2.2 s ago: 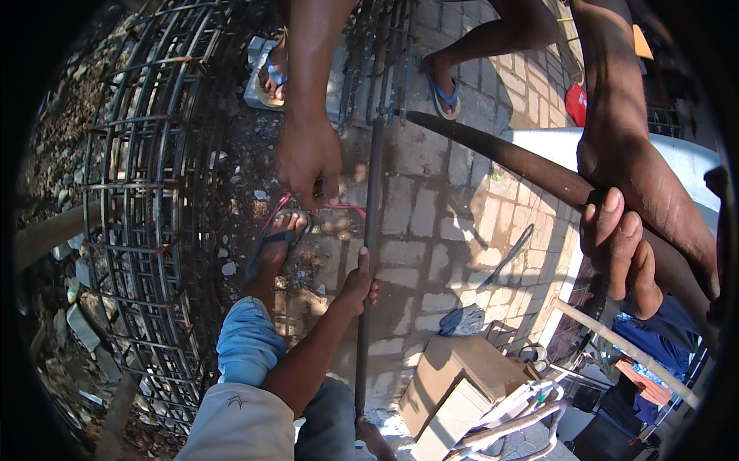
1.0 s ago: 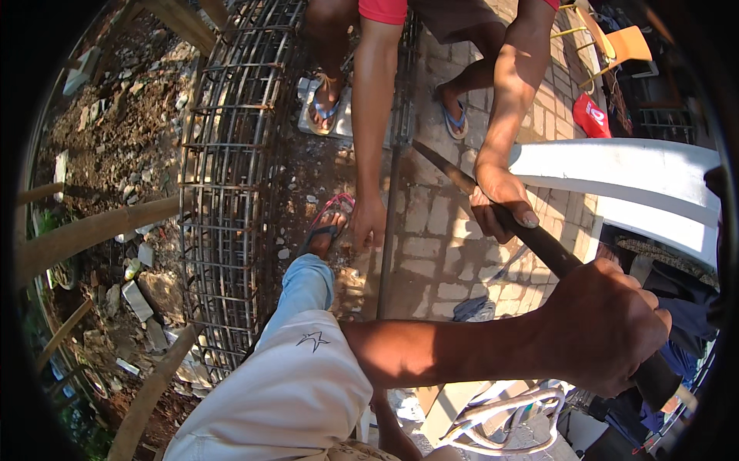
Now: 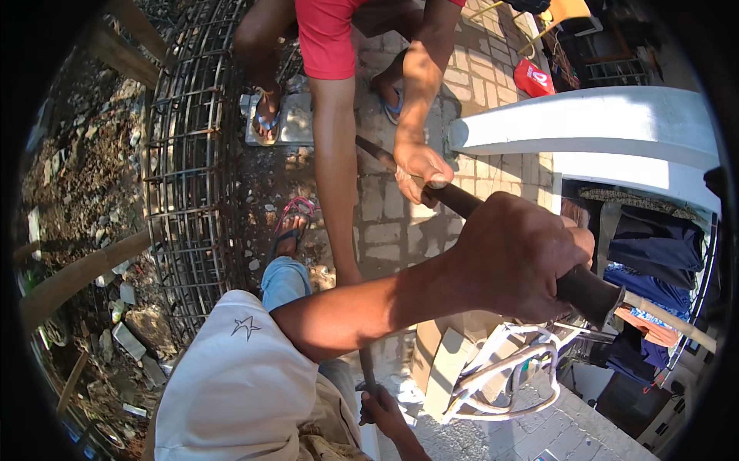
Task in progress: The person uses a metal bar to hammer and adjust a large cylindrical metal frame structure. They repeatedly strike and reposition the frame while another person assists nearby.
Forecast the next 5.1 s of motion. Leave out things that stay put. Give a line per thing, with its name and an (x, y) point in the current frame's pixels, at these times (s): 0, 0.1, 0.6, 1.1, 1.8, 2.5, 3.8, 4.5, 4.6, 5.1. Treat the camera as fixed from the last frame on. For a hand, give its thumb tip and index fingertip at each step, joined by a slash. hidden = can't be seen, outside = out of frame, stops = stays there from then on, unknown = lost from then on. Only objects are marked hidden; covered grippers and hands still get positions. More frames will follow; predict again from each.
hollow steel pipe: (460, 202) (532, 171) (380, 95) (463, 273) (445, 155) (384, 200) (465, 214) (445, 196) (457, 175) (477, 182)
solid steel rebar bending bar: (366, 360) (359, 334) (358, 326) (482, 155) (388, 385) (434, 140) (293, 9) (321, 13) (286, 20) (48, 233)
left hand: (567, 289)/(558, 270) (561, 277)/(547, 262) (567, 340)/(521, 317) (600, 325)/(547, 261) (381, 453)/(393, 334) (349, 196)/(361, 193) unknown
right hand: (363, 393)/(367, 381) (362, 400)/(370, 368) (341, 432)/(344, 425) (430, 361)/(406, 375) (686, 342)/(655, 164) (456, 410)/(430, 387) (580, 387)/(533, 381) (634, 195)/(602, 228) (645, 149)/(622, 186) (659, 187)/(618, 137)

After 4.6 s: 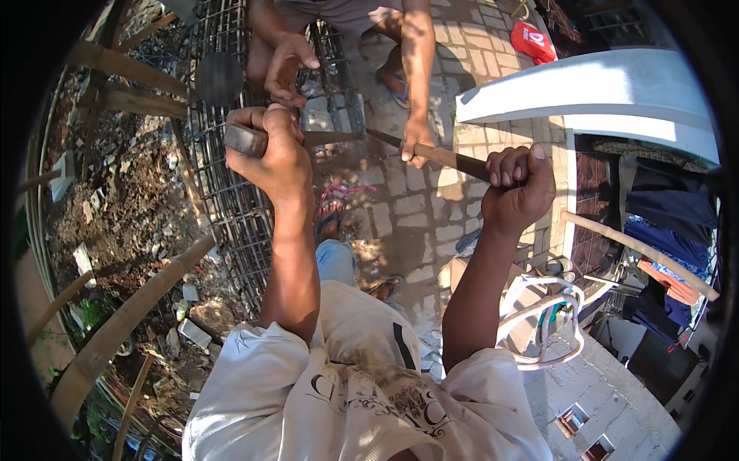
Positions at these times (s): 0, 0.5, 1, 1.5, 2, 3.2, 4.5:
hollow steel pipe: (450, 159) (443, 146) (406, 162) (449, 208) (456, 211) (316, 204) (316, 148)
solid steel rebar bending bar: (309, 138) (212, 255) (271, 223) (332, 220) (342, 221) (333, 214) (362, 265)
left hand: (277, 101)/(272, 120) (245, 257)/(233, 258) (290, 253)/(280, 254) (348, 207)/(339, 214) (361, 214)/(352, 217) (329, 215)/(334, 185) (290, 120)/(285, 133)
right hand: (542, 149)/(521, 179) (573, 169)/(537, 134) (478, 149)/(475, 170) (433, 188)/(434, 203) (471, 203)/(473, 212) (337, 185)/(325, 190) (375, 333)/(379, 340)

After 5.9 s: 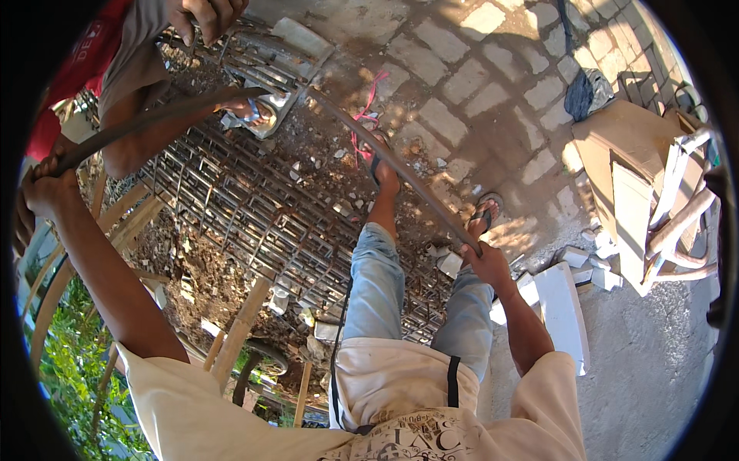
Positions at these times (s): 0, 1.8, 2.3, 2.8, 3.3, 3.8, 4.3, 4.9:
hollow steel pipe: (133, 124) (138, 134) (150, 188) (186, 234) (164, 248) (154, 388) (197, 358) (206, 371)
solid steel rebar bending bar: (398, 165) (379, 150) (389, 155) (394, 157) (390, 146) (395, 154) (425, 169) (429, 204)
left hand: (37, 167)/(38, 181) (30, 213)/(36, 209) (66, 267)/(83, 274) (134, 315)/(161, 315) (144, 320)/(171, 326) (184, 451)/(132, 425) outside outside
right hand: (466, 247)/(476, 252) (448, 226)/(459, 238) (462, 241)/(470, 246) (473, 239)/(482, 250) (484, 251)/(500, 266) (486, 252)/(493, 263) (499, 242)/(508, 260) (532, 367)/(566, 316)

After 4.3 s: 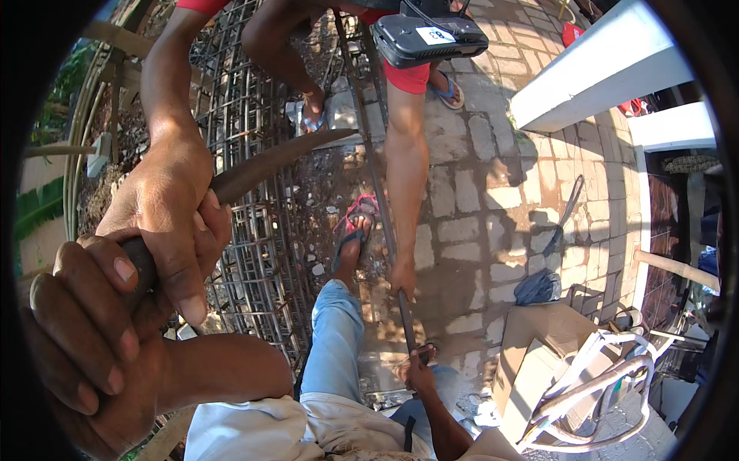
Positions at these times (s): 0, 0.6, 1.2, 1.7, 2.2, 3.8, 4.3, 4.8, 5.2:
hollow steel pipe: (237, 181) (244, 152) (253, 120) (290, 222) hidden (279, 163) (282, 156) (266, 158) (243, 205)
solid steel rebar bending bar: (393, 265) (436, 261) (470, 330) (474, 83) (506, 81) hidden (357, 10) outside outside
right hand: (414, 352)/(410, 373) (469, 402)/(491, 385) (513, 412)/(498, 390) unknown

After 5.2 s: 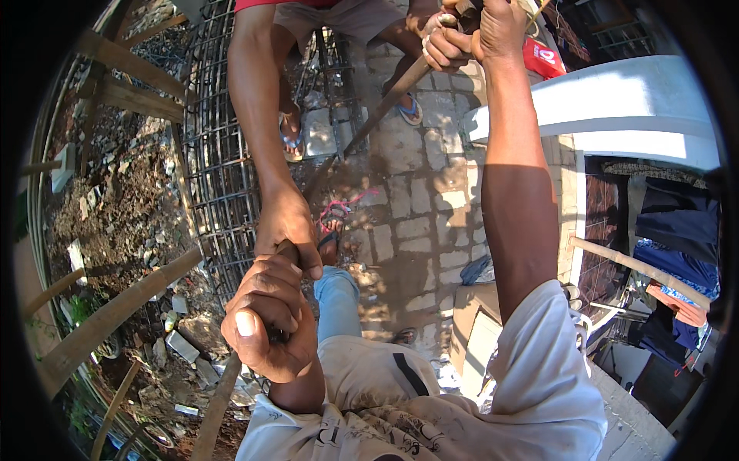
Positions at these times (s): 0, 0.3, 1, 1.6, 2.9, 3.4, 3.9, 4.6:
hollow steel pipe: (289, 248) (235, 173) (162, 37) (251, 148) stops
solid steel rebar bending bar: (404, 83) (498, 152) (518, 304) (489, 313) (446, 326) (459, 301) (526, 275) (501, 261)
left hand: (245, 314)/(286, 326) (158, 122)/(192, 147) outside/(214, 2) (316, 385)/(321, 385) (340, 389)/(342, 386) (378, 377)/(382, 379) (372, 349)/(375, 353) (300, 289)/(307, 297)
right hand: outside (635, 173)/(626, 177) (545, 303)/(545, 309) (493, 312)/(497, 309) (435, 330)/(435, 324) (449, 304)/(448, 298) (516, 271)/(514, 269) (490, 303)/(489, 296)

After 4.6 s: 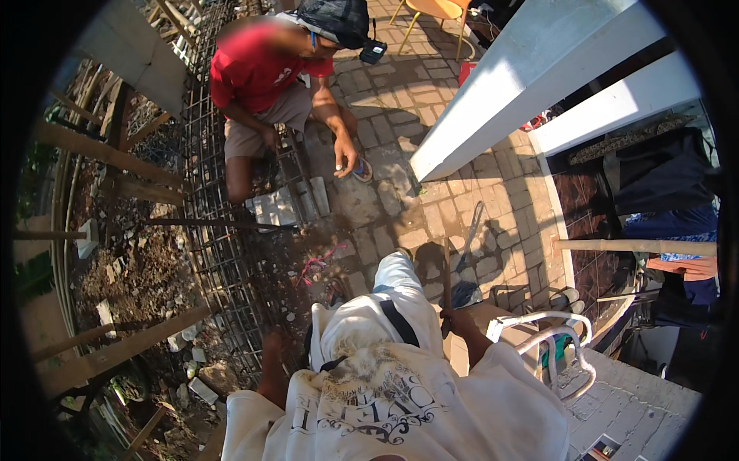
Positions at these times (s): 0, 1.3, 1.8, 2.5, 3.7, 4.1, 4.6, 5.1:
long rebar cage: (289, 167) (289, 167) (289, 167) (289, 167) (262, 13) (264, 26) (259, 17) (258, 14)
left hand: (277, 326)/(283, 332) (394, 124)/(383, 130) (355, 31)/(351, 39) (313, 27)/(313, 32) outside/(259, 1) outside/(262, 2) (251, 1)/(254, 5) (244, 15)/(249, 21)
right hand: (444, 322)/(442, 316) (478, 211)/(476, 212) (447, 58)/(445, 61) outside (271, 14)/(270, 17) (264, 7)/(263, 11) (265, 4)/(264, 10) (271, 1)/(270, 3)

